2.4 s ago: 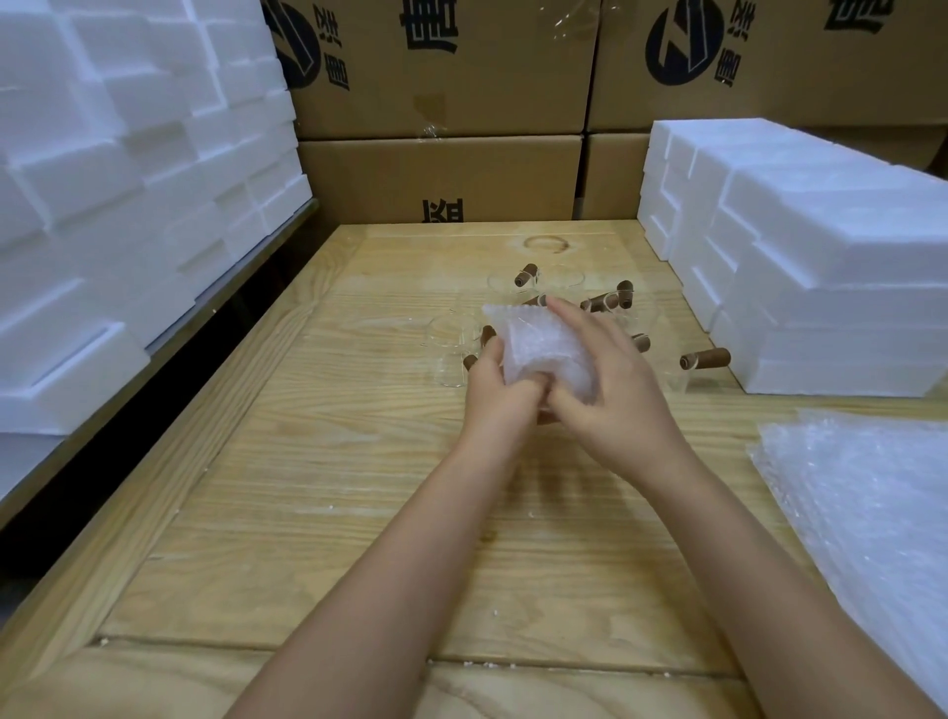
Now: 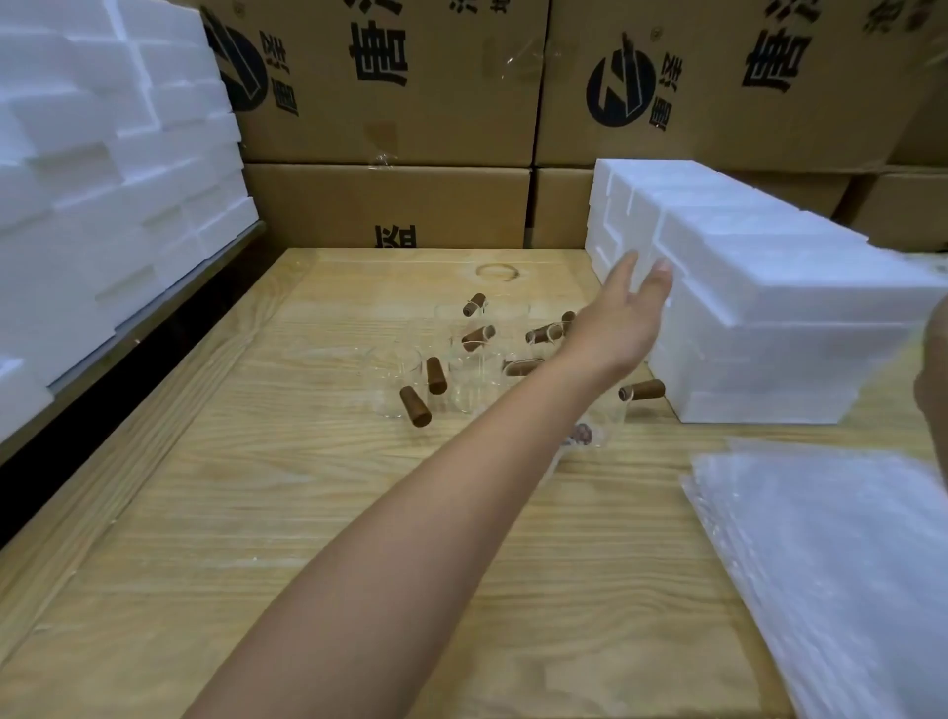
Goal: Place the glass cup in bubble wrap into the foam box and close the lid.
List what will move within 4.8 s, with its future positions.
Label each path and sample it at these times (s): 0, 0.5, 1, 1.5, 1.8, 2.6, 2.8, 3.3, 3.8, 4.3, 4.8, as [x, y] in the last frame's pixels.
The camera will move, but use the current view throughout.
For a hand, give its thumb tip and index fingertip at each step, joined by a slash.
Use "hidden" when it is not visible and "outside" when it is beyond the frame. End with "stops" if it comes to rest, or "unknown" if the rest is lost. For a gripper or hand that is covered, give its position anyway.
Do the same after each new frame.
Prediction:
bubble-wrapped glass cup: [563, 442] [563, 442] [563, 442] [563, 442] [563, 442] [563, 442] [563, 442] [522, 428] [510, 363] [508, 371] [519, 370]
white foam box base: [822, 285] [606, 327] [417, 364] [249, 396] [264, 416] [517, 571] [511, 564] stops
white foam box lid: [807, 340] [619, 381] [435, 421] [255, 461] [269, 482] [280, 446] stops

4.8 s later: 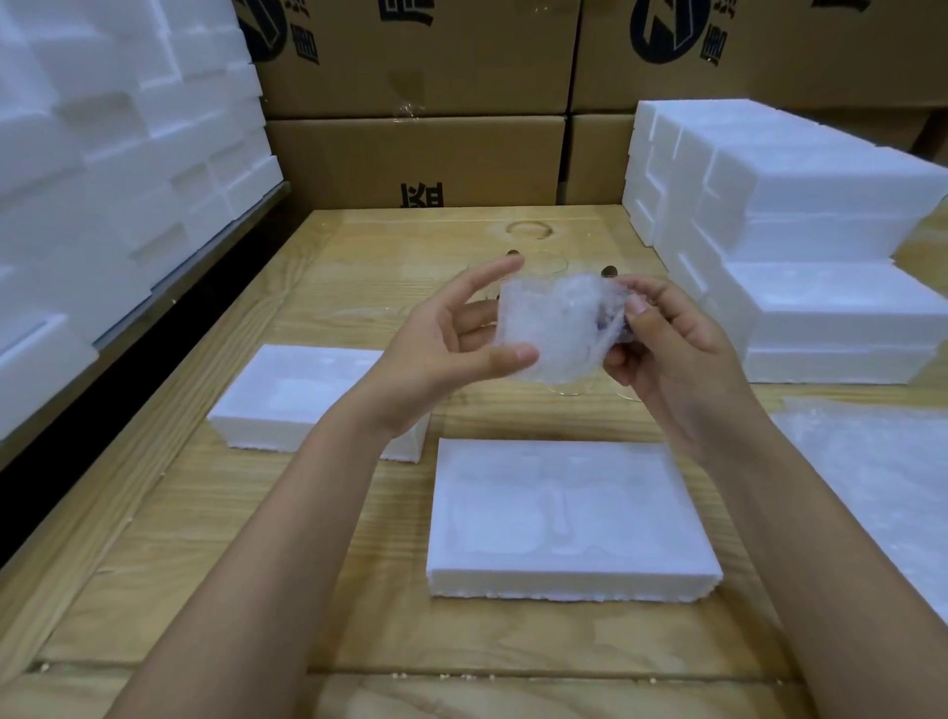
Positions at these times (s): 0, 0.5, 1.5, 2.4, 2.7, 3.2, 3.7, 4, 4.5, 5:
bubble-wrapped glass cup: [560, 326] [547, 353] [513, 421] [505, 406] [513, 404] [513, 404] [513, 404] [513, 404] hidden hidden
white foam box base: [567, 519] [567, 519] [567, 519] [567, 519] [567, 519] [567, 519] [567, 519] [567, 519] [567, 519] [562, 471]
white foam box lid: [321, 400] [321, 400] [321, 400] [321, 400] [331, 401] [328, 338] [564, 275] [562, 359] [560, 386] [563, 393]
left hand: [532, 350]/[526, 261] [518, 411]/[532, 293] [488, 454]/[508, 389] [511, 433]/[512, 342] [335, 433]/[332, 395] [343, 344]/[330, 306] [452, 242]/[463, 207] [445, 302]/[461, 351] [452, 350]/[465, 383] [461, 344]/[463, 344]
right hand: [624, 298]/[606, 288] [614, 344]/[608, 336] [557, 411]/[559, 404] [536, 393]/[517, 359] [565, 358]/[536, 329] [518, 389]/[532, 272] [663, 290]/[689, 204] [651, 337]/[627, 295] [636, 362]/[607, 330] [643, 350]/[624, 331]

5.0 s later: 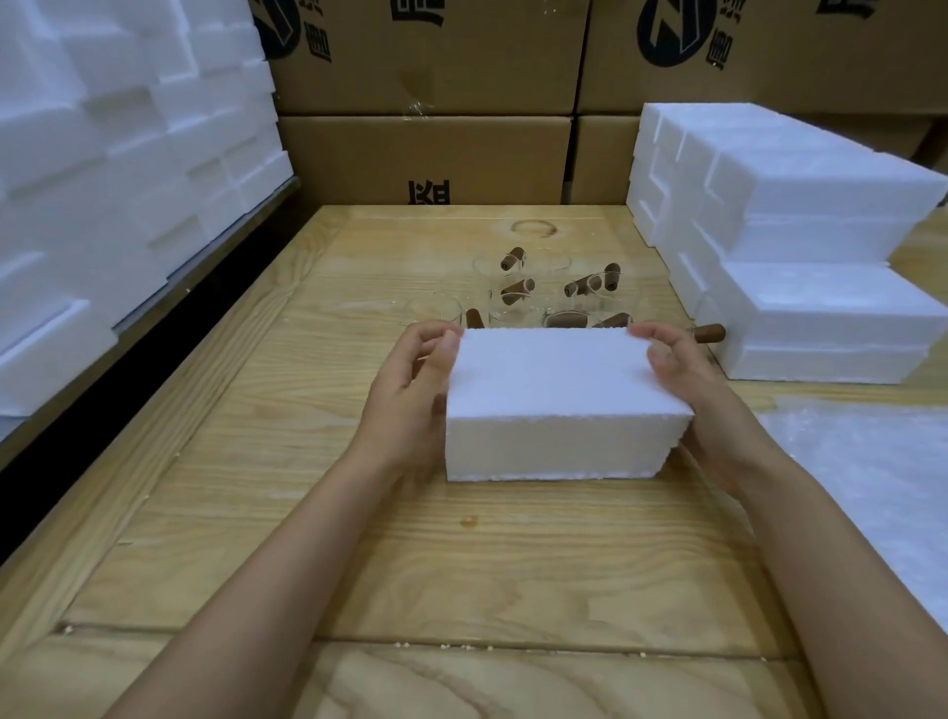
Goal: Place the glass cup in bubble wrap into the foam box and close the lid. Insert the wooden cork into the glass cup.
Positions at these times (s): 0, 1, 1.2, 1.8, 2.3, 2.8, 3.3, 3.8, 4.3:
white foam box base: [560, 457] [570, 427] [564, 423] [435, 253] [324, 281] [346, 300] [366, 284] [387, 249] [376, 250]
white foam box lid: [563, 383] [570, 361] [563, 358] [435, 186] [320, 232] [340, 255] [361, 238] [381, 209] [374, 211]
left hand: [466, 334]/[468, 335] [468, 381]/[467, 304] [463, 374]/[464, 309] [306, 160]/[365, 157] [234, 227]/[271, 217] [333, 299]/[319, 235] [342, 300]/[339, 232] [340, 251]/[361, 185] [425, 312]/[383, 277]
right hand: [641, 344]/[623, 325] [660, 321]/[625, 317] [646, 315]/[623, 327] [546, 140]/[546, 110] [398, 232]/[387, 234] [399, 246]/[406, 227] [411, 374]/[378, 354] [449, 399]/[426, 392] [486, 384]/[466, 379]

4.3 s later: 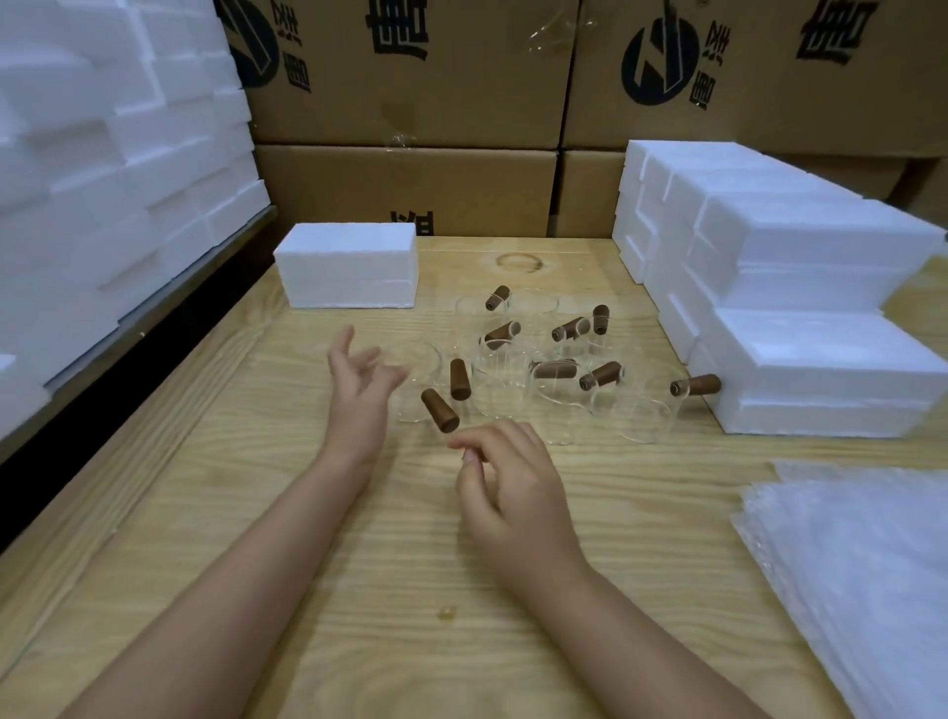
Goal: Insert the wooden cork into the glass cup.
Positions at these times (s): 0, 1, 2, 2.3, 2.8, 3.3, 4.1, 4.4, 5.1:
glass cup with wooden handle: [413, 384] [506, 435] [521, 429] [512, 432] [528, 446] [506, 417] [514, 429] [527, 444] [512, 428]
left hand: [402, 361]/[358, 322] [533, 485]/[493, 404] [531, 462]/[505, 401] [535, 463]/[491, 389] [547, 482]/[515, 407] [538, 473]/[491, 393] [545, 463]/[505, 367] [554, 467]/[513, 380] [541, 464]/[509, 378]
right hand: [467, 452]/[445, 443] [560, 437]/[544, 430] [469, 467]/[551, 411] [504, 475]/[541, 420] [541, 406]/[572, 443] [568, 406]/[554, 394] [579, 382]/[559, 413] [554, 399]/[554, 404] [472, 475]/[526, 400]

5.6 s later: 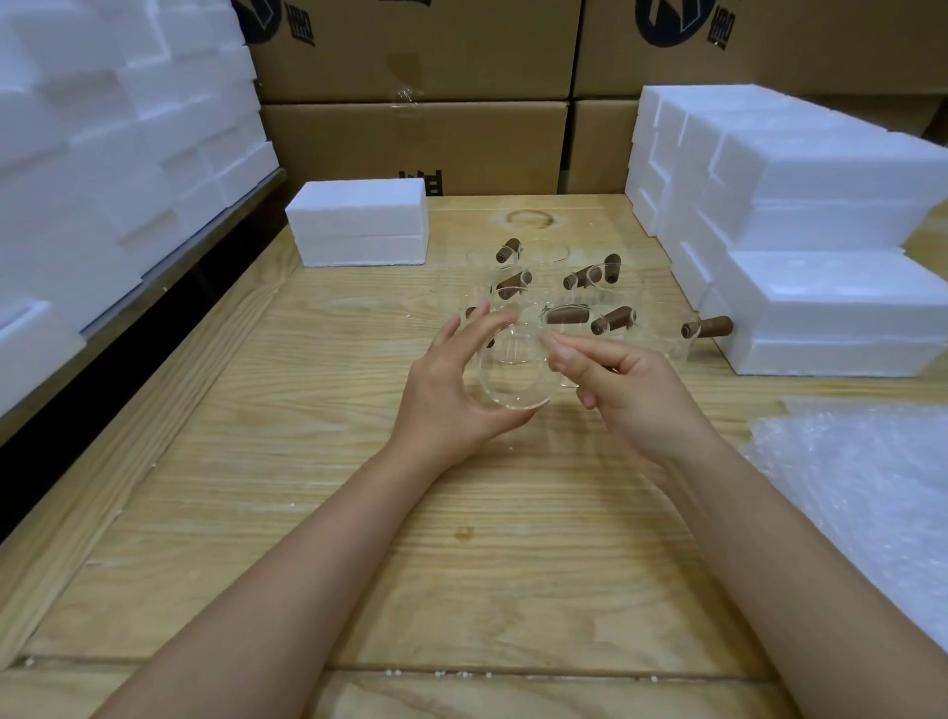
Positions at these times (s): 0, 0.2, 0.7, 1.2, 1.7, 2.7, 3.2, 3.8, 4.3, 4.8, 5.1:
glass cup with wooden handle: [521, 365] [534, 374] [536, 379] [528, 365] [531, 365] [520, 367] [546, 381] [560, 350] [541, 343] [545, 327] [541, 325]
left hand: [543, 405]/[521, 316] [548, 411]/[525, 326] [546, 415]/[524, 327] [564, 400]/[526, 324] [549, 403]/[518, 320] [562, 402]/[517, 321] [557, 390]/[530, 319] [494, 338]/[504, 305] [513, 340]/[511, 319] [511, 348]/[524, 324] [520, 353]/[521, 318]
right hand: [546, 355]/[531, 342] [556, 336]/[545, 357] [512, 363]/[552, 340] [546, 329]/[523, 324] [494, 387]/[529, 319] [604, 328]/[583, 322] [602, 341]/[580, 343] [617, 311]/[622, 326] [541, 343]/[570, 344] [586, 322]/[555, 339] [583, 331]/[605, 332]

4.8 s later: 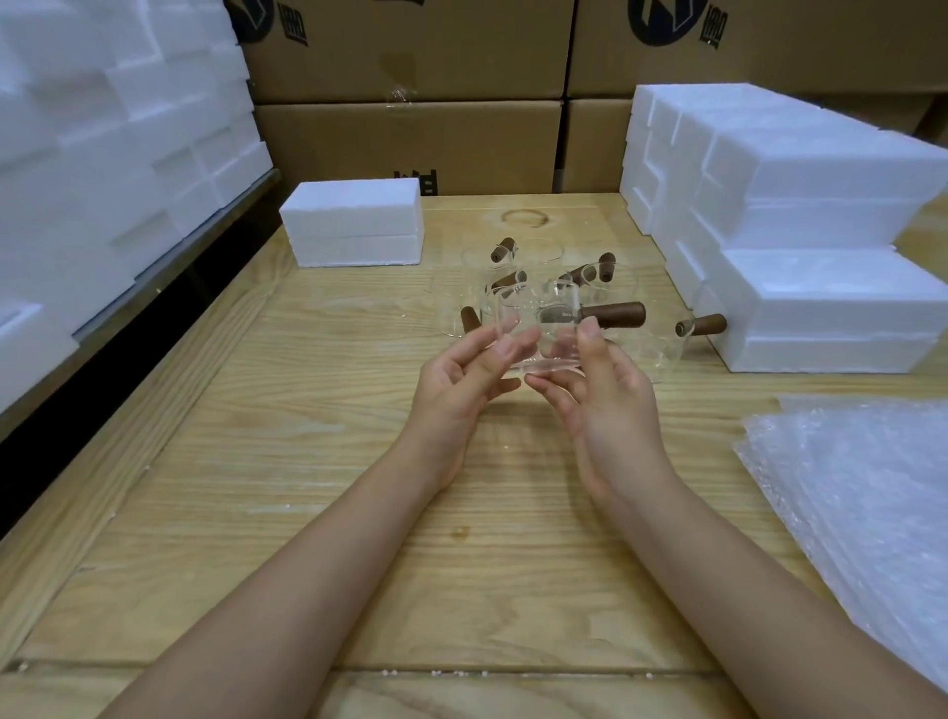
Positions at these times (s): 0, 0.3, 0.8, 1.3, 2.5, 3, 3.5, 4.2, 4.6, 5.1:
glass cup with wooden handle: [539, 326] [535, 325] [553, 315] [546, 316] [549, 327] [543, 323] [541, 333] [514, 331] [545, 363] [544, 364]
left hand: [505, 347]/[518, 323] [514, 352]/[515, 317] [531, 338]/[528, 324] [524, 363]/[511, 320] [542, 374]/[521, 334] [514, 343]/[536, 333] [538, 354]/[523, 318] [520, 336]/[506, 320] [586, 389]/[515, 338] [590, 388]/[514, 342]
right hand: [580, 321]/[549, 339] [576, 330]/[599, 331] [581, 324]/[584, 329] [584, 322]/[567, 321] [541, 336]/[591, 300] [580, 319]/[554, 303] [562, 327]/[567, 293] [546, 351]/[557, 310] [630, 301]/[607, 342] [636, 314]/[613, 356]

